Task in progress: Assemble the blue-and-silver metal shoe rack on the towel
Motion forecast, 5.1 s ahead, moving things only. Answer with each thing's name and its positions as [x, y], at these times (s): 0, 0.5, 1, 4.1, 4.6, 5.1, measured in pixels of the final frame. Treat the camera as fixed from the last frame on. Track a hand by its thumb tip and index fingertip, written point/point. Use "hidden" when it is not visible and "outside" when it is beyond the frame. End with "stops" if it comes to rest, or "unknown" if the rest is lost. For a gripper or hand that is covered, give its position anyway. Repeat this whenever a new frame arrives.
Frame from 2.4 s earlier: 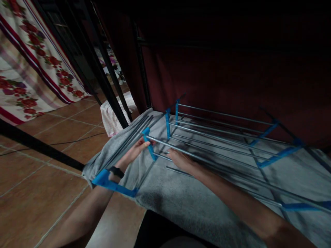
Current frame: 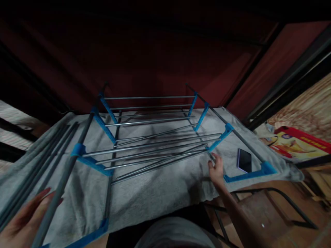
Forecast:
blue-and-silver metal shoe rack: [158, 145] [152, 143] [156, 142] [153, 144] [153, 138] [153, 139]
right hand: [209, 162]/[210, 154] [210, 153]/[207, 149] [210, 152]/[207, 149] [206, 154]/[205, 153] [208, 153]/[208, 150] [219, 144]/[221, 135]

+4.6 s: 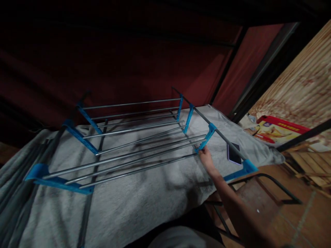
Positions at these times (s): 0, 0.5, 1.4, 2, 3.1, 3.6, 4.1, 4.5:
right hand: [199, 151]/[199, 149] [207, 140]/[208, 132] [207, 135]/[204, 132] [204, 134]/[203, 134] [204, 137]/[202, 136] [201, 149]/[203, 143] [197, 161]/[198, 156] [194, 162]/[195, 155]

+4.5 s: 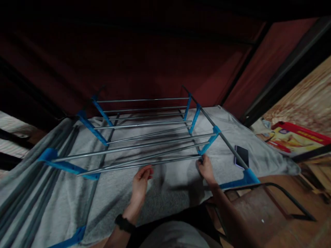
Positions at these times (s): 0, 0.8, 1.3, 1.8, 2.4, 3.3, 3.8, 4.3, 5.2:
silver metal rod: [142, 165] [144, 162] [147, 163] [147, 163] [143, 159] [136, 159] [148, 158] [154, 158] [159, 155]
left hand: [150, 169]/[151, 167] [179, 161]/[186, 156] [191, 160]/[195, 156] [193, 158]/[197, 157] [198, 152]/[201, 149] [197, 152]/[201, 148] [199, 155]/[201, 150] [138, 183]/[141, 175] [80, 173]/[77, 170]
right hand: [198, 161]/[200, 155] [199, 156]/[200, 154] [201, 155]/[200, 153] [202, 156]/[201, 152] [203, 151]/[201, 148] [201, 151]/[199, 149] [201, 153]/[200, 152] [195, 165]/[197, 160] [128, 166]/[122, 163]

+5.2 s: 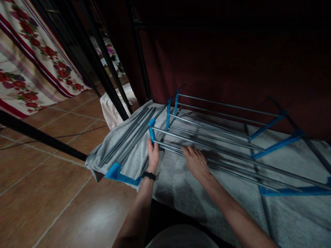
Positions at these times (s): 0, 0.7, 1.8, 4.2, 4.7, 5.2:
blue-and-silver metal shoe rack: [212, 148] [211, 149] [211, 149] [200, 147] [203, 152] [204, 148]
silver metal rod: [215, 161] [216, 162] [217, 160] [223, 166] stops
left hand: [156, 141]/[155, 137] [157, 138]/[155, 137] [156, 136]/[157, 137] [156, 155]/[155, 154] [156, 157]/[154, 156] [156, 166]/[148, 156]

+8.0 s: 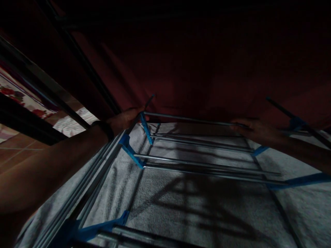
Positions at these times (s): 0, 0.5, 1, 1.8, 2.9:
silver metal rod: [215, 123] [218, 127] [217, 126] [210, 125] [199, 120]
right hand: [232, 127]/[228, 125] [232, 130]/[227, 127] [229, 129]/[225, 127] [226, 129]/[219, 126] [219, 123]/[214, 120]

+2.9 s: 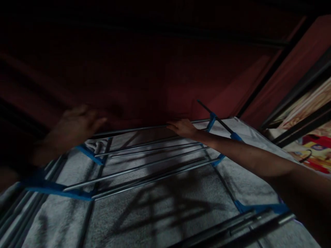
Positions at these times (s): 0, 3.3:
silver metal rod: [153, 127] [134, 132]
left hand: [108, 122]/[106, 121] [150, 130]/[153, 126]
right hand: [168, 127]/[165, 125] [203, 116]/[201, 116]

